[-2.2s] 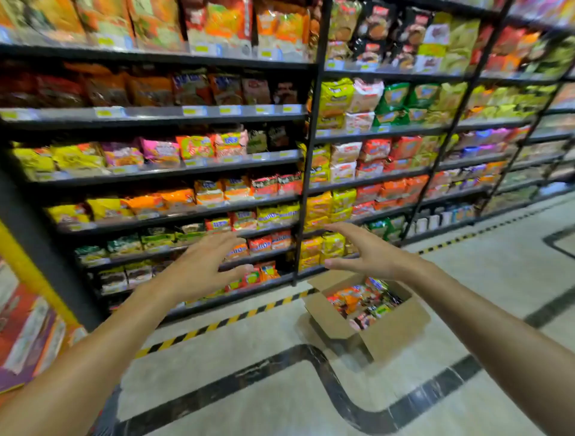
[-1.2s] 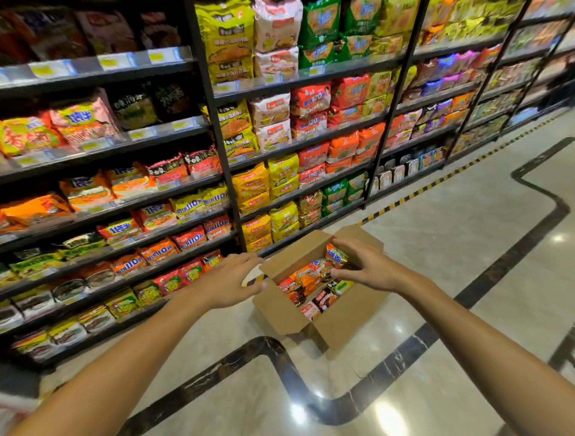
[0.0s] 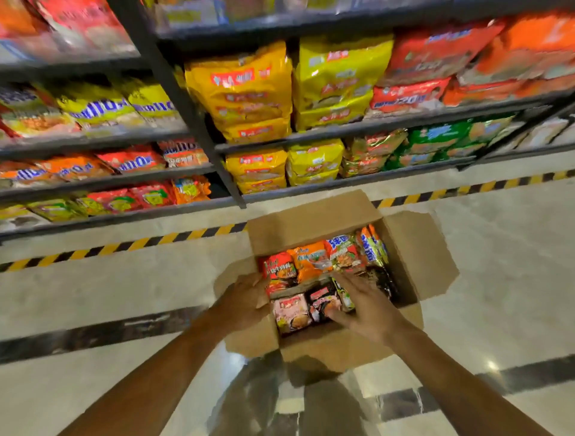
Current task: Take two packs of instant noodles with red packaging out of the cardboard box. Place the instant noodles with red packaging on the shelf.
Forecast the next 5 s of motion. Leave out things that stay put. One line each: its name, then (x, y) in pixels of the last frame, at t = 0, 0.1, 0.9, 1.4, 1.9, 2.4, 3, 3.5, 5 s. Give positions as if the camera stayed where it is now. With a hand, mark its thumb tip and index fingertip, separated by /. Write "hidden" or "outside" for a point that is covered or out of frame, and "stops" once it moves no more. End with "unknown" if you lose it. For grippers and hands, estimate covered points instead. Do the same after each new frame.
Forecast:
red instant noodle pack: (279, 270) (279, 270) (279, 270) (282, 265) (269, 264) (234, 268) (225, 272) (178, 242) hidden
red instant noodle pack: hidden hidden hidden hidden (286, 272) (286, 272) (282, 264) (285, 231) hidden
left hand: (275, 304)/(269, 277) (277, 301)/(272, 279) (289, 278)/(265, 273) (284, 268)/(270, 273) (269, 267)/(263, 262) (231, 275)/(229, 267) (224, 280)/(219, 271) (177, 256)/(166, 244) unknown
right hand: (327, 310)/(332, 267) (328, 306)/(329, 267) (321, 295)/(319, 272) (316, 289)/(316, 268) (289, 286)/(295, 280) (279, 269)/(293, 276) (276, 263)/(280, 266) (278, 241)/(282, 238) unknown

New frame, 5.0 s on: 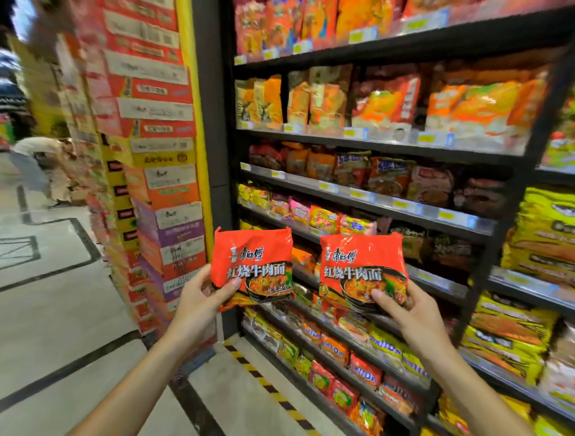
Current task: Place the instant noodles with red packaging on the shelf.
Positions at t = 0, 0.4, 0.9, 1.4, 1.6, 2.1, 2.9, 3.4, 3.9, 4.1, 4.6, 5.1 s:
red instant noodle pack: (254, 265) (189, 243) (194, 226) (232, 195) (237, 189) (251, 170) (273, 165) stops
red instant noodle pack: (362, 270) (277, 240) (266, 218) (280, 186) (278, 181) (267, 165) (275, 157) (267, 157) (263, 158) (267, 154) (269, 158) (270, 159)
left hand: (241, 281)/(237, 262) (146, 252)/(143, 237) (166, 224)/(162, 212) (216, 187)/(214, 179) (219, 181)/(218, 175) (226, 160)/(226, 155) (249, 157)/(250, 150) (250, 156)/(242, 142) (246, 159)/(247, 152) (251, 160)/(253, 154) (256, 163)/(260, 161) (253, 162)/(257, 157)
right hand: (376, 294)/(378, 278) (274, 256)/(279, 242) (261, 223)/(267, 220) (278, 190)/(281, 184) (275, 186)/(278, 180) (261, 168)/(265, 163) (272, 161)/(275, 156) (265, 160)/(267, 155) (263, 159)/(265, 158) (266, 155)/(271, 159) (269, 162)/(274, 167) (266, 158)/(276, 165)

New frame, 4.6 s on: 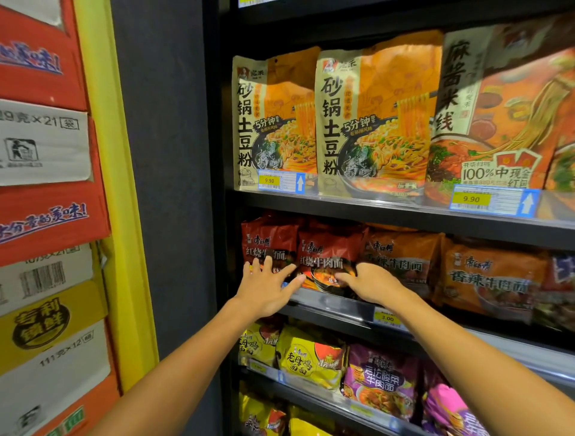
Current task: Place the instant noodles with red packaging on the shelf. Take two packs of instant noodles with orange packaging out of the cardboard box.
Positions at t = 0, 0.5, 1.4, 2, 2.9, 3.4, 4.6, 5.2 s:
red instant noodle pack: (270, 245) (282, 262) stops
left hand: (300, 278)/(291, 261) (304, 283)/(297, 257) outside/(570, 430) unknown
right hand: (336, 272)/(356, 285) (346, 269)/(382, 292) outside unknown

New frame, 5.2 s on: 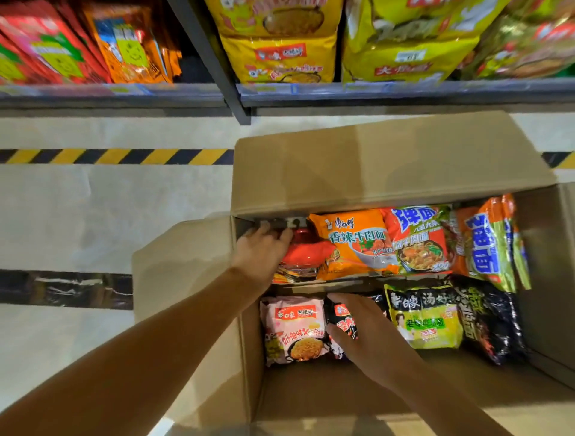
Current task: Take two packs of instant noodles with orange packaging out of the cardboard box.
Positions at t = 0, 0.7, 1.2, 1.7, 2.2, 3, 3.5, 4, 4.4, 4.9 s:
red instant noodle pack: (301, 253) (173, 255) (174, 260) (109, 274) hidden hidden hidden hidden hidden hidden
left hand: (274, 257)/(285, 226) (167, 275)/(171, 228) (162, 275)/(164, 231) (105, 298)/(112, 233) unknown
right hand: (328, 326)/(326, 293) (281, 287)/(288, 286) (287, 260)/(304, 278) (277, 270)/(294, 259) unknown

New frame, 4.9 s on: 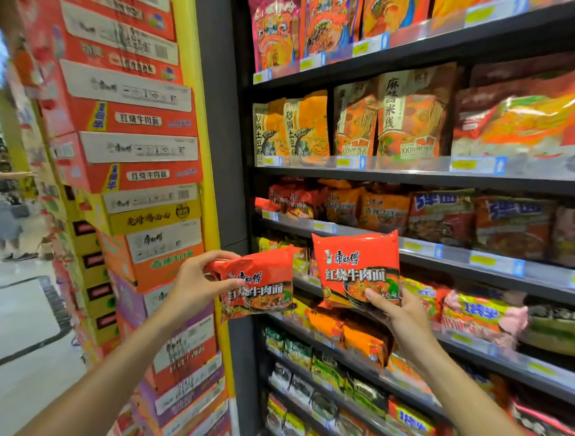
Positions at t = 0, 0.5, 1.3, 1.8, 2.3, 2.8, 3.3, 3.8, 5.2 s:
red instant noodle pack: (255, 284) (254, 235) (253, 216) (255, 217) (255, 213) (266, 206) (265, 208) (259, 203) (266, 194)
red instant noodle pack: (357, 270) (313, 224) (288, 192) (283, 196) (262, 188) (261, 182) stops
left hand: (246, 285)/(242, 262) (247, 235)/(245, 221) (247, 217)/(248, 207) (249, 218)/(251, 207) (250, 214)/(251, 204) (245, 175)/(254, 180) (259, 176)/(269, 193) (264, 175)/(276, 189) (264, 179)/(267, 182)
right hand: (365, 291)/(371, 279) (328, 244)/(334, 239) (301, 206)/(312, 203) (294, 211)/(310, 216) (277, 205)/(289, 201) (273, 212)/(281, 201) (278, 222)/(282, 205) (271, 215)/(276, 202) (272, 202)/(282, 195)

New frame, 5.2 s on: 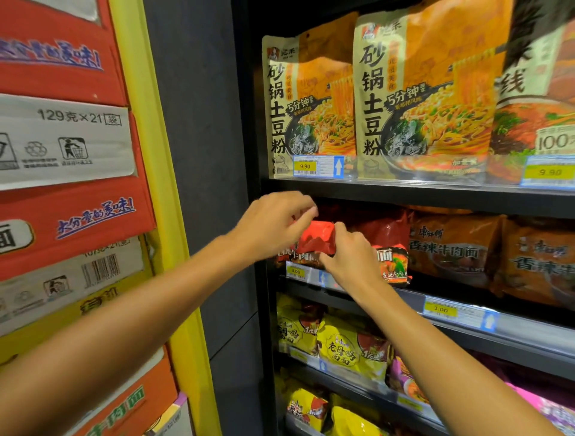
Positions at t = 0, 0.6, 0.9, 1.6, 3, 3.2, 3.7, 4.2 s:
red instant noodle pack: (377, 247) (364, 245) (372, 249) (367, 250) hidden hidden hidden hidden
left hand: (314, 211)/(315, 215) (322, 276)/(316, 237) (334, 279)/(323, 249) (330, 270)/(318, 248) unknown
right hand: (316, 251)/(335, 234) (359, 272)/(358, 241) (384, 278)/(384, 238) (383, 283)/(392, 244) unknown

